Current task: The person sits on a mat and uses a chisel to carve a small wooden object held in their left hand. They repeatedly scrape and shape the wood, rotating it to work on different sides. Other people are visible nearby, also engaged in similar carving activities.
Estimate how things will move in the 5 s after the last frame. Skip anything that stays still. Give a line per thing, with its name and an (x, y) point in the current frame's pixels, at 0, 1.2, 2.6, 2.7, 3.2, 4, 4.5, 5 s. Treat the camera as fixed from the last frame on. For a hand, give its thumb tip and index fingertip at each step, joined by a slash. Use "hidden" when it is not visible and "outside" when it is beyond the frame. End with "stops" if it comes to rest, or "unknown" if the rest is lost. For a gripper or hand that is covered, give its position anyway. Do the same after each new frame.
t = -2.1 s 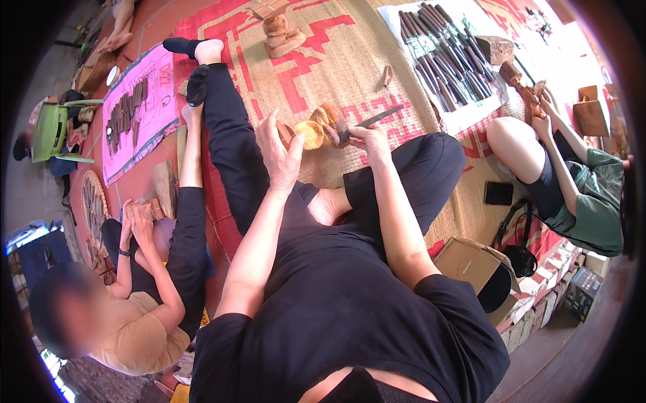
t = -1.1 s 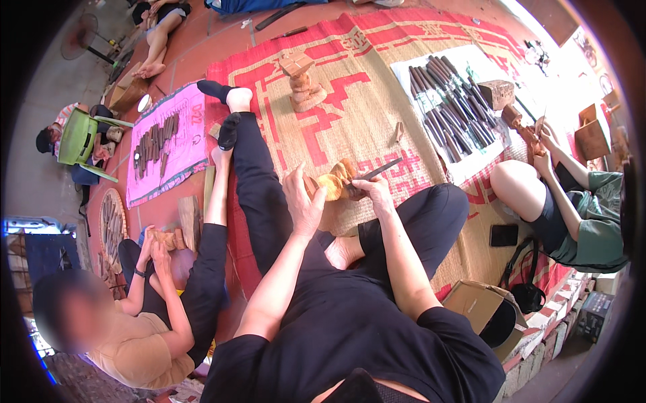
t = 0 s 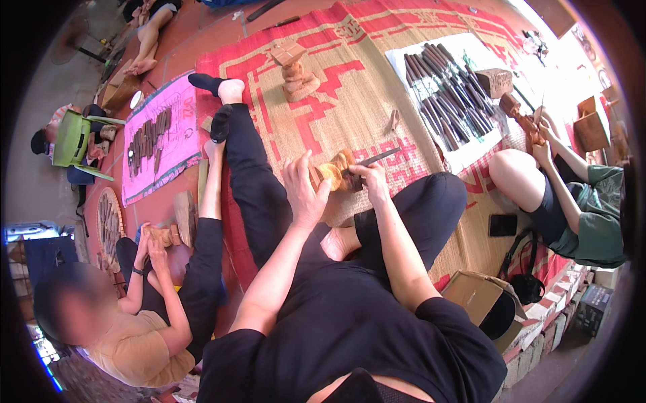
dark metal chisel: (373, 159) (379, 156) (387, 155) (375, 153) (384, 157) (386, 155) (378, 153) (381, 153)
right hand: (355, 166)/(355, 162) (357, 163)/(358, 156) (364, 154)/(364, 155) stops

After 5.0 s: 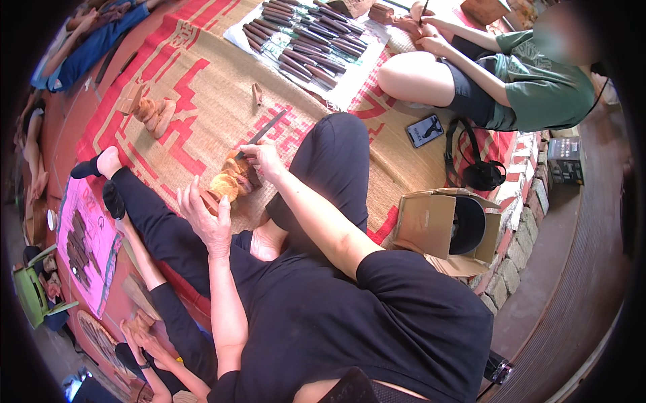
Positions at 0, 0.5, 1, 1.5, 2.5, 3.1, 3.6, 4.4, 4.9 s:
dark metal chisel: (260, 134) (262, 129) (260, 133) (276, 128) (267, 143) (268, 138) (264, 140) (260, 140) (265, 136)
left hand: (224, 197)/(196, 179) (227, 198)/(198, 177) (216, 204)/(184, 184) (214, 197)/(189, 188) (210, 206)/(181, 195) (209, 202)/(181, 191) (208, 204)/(180, 194) (206, 201)/(179, 188) (209, 198)/(182, 186)

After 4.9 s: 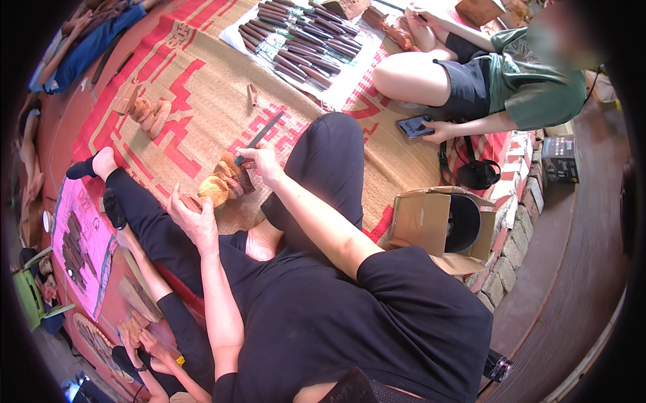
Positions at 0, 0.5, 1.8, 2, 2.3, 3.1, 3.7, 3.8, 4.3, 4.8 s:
dark metal chisel: (259, 137) (270, 132) (264, 130) (266, 131) (260, 130) (261, 128) (271, 129) (263, 129) stops
left hand: (204, 199)/(177, 187) (207, 199)/(178, 186) (214, 195)/(185, 180) (219, 194)/(190, 178) (220, 195)/(191, 178) (224, 198)/(196, 178) (221, 197)/(193, 180) stops
right hand: (241, 150)/(243, 150) (252, 141)/(253, 141) (245, 142)/(246, 141) (248, 141)/(250, 142) (244, 143)/(246, 143) (246, 144)/(248, 143) (255, 137)/(257, 137) (248, 143)/(249, 142) (244, 146)/(244, 144) (243, 148)/(246, 146)

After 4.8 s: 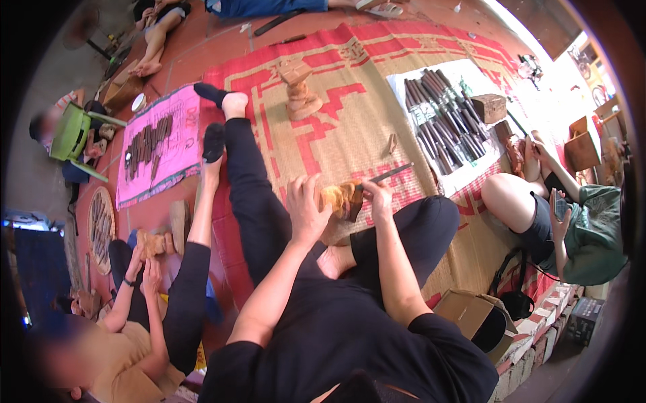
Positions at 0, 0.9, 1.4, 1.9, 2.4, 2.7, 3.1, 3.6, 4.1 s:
left hand: (326, 206)/(316, 178) (323, 206)/(314, 178) (331, 199)/(321, 175) (330, 200)/(318, 175) (326, 202)/(316, 175) (330, 203)/(319, 175) (326, 202)/(314, 175) (324, 201)/(313, 174) (314, 197)/(302, 173)

